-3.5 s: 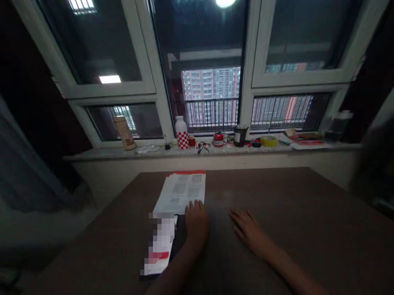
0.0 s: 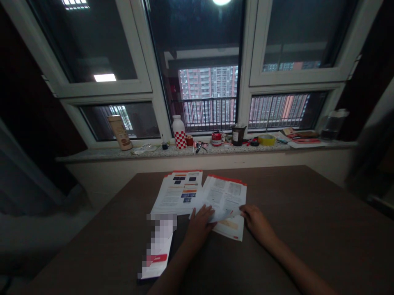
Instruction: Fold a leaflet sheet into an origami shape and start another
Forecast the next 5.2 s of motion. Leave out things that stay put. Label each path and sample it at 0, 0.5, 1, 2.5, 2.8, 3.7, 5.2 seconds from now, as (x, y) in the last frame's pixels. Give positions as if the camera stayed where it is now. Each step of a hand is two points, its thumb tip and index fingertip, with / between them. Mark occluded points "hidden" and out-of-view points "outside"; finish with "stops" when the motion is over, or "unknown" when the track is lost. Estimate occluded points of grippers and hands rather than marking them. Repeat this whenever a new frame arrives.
white leaflet sheet with red header and grey diagrams: (223, 198) (230, 193) (230, 200) (246, 220) (249, 220) (251, 229) (258, 228)
white leaflet sheets with green photos: (230, 229) (230, 226) (230, 235) (221, 211) (221, 208) (222, 232) (223, 229)
left hand: (212, 224)/(215, 212) (213, 224)/(210, 210) (216, 228)/(210, 210) (219, 222)/(221, 210) (220, 221)/(221, 210) (222, 224)/(224, 212) (215, 223)/(211, 209)
right hand: (243, 213)/(240, 214) (250, 205)/(246, 206) (252, 218)/(239, 210) (239, 225)/(235, 209) (243, 227)/(239, 210) (241, 221)/(235, 207) (252, 220)/(245, 207)

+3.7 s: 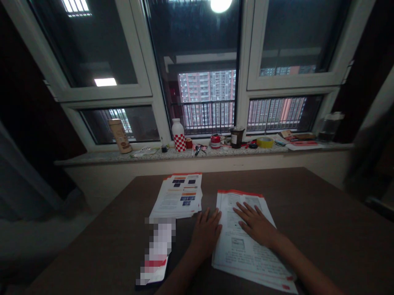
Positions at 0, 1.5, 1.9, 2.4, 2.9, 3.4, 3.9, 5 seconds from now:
white leaflet sheet with red header and grey diagrams: (249, 231) (257, 230) (255, 229) (253, 227) (250, 226) (250, 225) (250, 225) (240, 219)
white leaflet sheets with green photos: (221, 234) (222, 232) (223, 231) (216, 226) (203, 215) (196, 207) (191, 199) (187, 195)
left hand: (221, 227)/(223, 214) (214, 226)/(210, 212) (217, 226)/(215, 213) (204, 212)/(208, 200) (193, 209)/(194, 199) (209, 217)/(208, 206) (214, 218)/(211, 205) (229, 222)/(228, 210)
right hand: (239, 223)/(234, 209) (251, 222)/(244, 209) (249, 221)/(242, 209) (243, 220)/(238, 209) (243, 220)/(238, 209) unknown

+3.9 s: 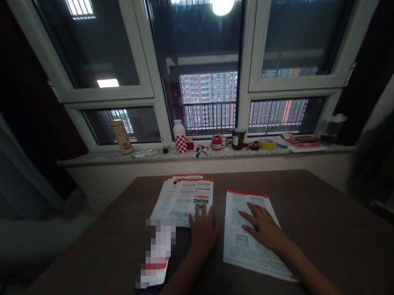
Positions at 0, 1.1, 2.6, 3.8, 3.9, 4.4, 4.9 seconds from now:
white leaflet sheet with red header and grey diagrams: (252, 228) (242, 222) (236, 224) (239, 240) (238, 243) (238, 248) (237, 249)
left hand: (216, 220)/(212, 207) (231, 225)/(230, 213) (234, 242)/(230, 221) (233, 238)/(233, 221) (231, 236)/(231, 222) (228, 234)/(232, 219) (227, 231)/(226, 217)
right hand: (244, 227)/(240, 213) (244, 228)/(236, 214) (243, 239)/(244, 216) (242, 238)/(244, 217) (243, 241)/(243, 220) (241, 240)/(236, 221) (242, 241)/(244, 215)

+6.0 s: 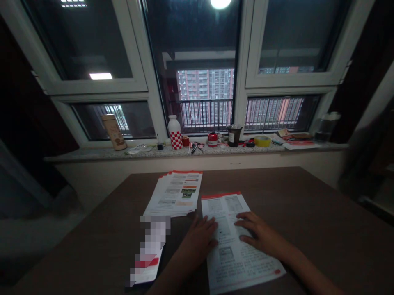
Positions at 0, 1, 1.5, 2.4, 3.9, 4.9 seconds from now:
white leaflet sheet with red header and grey diagrams: (231, 235) (231, 224) (227, 214) (228, 212) (224, 216) (235, 220)
left hand: (215, 243)/(220, 226) (217, 267)/(219, 239) (217, 240)/(216, 228) (208, 220)/(198, 198) (216, 227)/(218, 224) (217, 228)/(220, 231)
right hand: (242, 239)/(235, 226) (260, 226)/(247, 225) (262, 231)/(248, 218) (251, 218)/(247, 213) (248, 224)/(238, 217) (246, 224)/(242, 212)

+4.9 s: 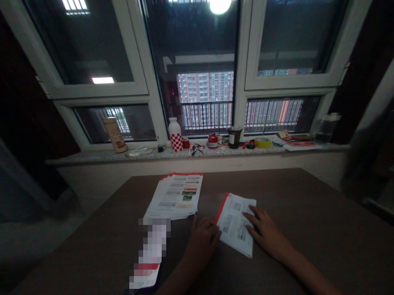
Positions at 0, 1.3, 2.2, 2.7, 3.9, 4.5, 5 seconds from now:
left hand: (219, 231)/(222, 234) (215, 231)/(220, 226) (215, 232)/(219, 225) (214, 234)/(217, 226) (223, 229)/(223, 217) (226, 221)/(227, 212) (227, 222)/(227, 209)
right hand: (247, 227)/(244, 214) (246, 228)/(238, 216) (245, 228)/(237, 215) (244, 230)/(236, 216) (245, 230)/(240, 210) (250, 218)/(244, 218) (252, 231)/(246, 215)

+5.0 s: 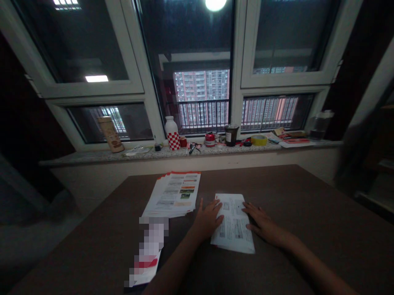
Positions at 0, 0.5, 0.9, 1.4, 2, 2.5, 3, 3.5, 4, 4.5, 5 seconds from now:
white leaflet sheet with red header and grey diagrams: (231, 221) (232, 221) (232, 221) (232, 221) (232, 221) (232, 221) (227, 219) (228, 219) (227, 213) (225, 210) (226, 209)
left hand: (223, 217)/(224, 205) (223, 217)/(223, 205) (223, 217)/(223, 205) (224, 218)/(224, 205) (224, 219)/(223, 205) (224, 218)/(223, 205) (218, 217)/(221, 214) (228, 255)/(228, 222) (223, 224)/(225, 222) (222, 216)/(221, 217) (215, 213)/(213, 209)
right hand: (248, 225)/(243, 210) (255, 251)/(245, 210) (258, 256)/(246, 210) (250, 218)/(246, 218) (248, 210)/(244, 200) (247, 207)/(243, 195) (249, 225)/(238, 218) (245, 225)/(240, 220) (247, 228)/(240, 219) (242, 221)/(241, 221) (242, 211)/(243, 214)

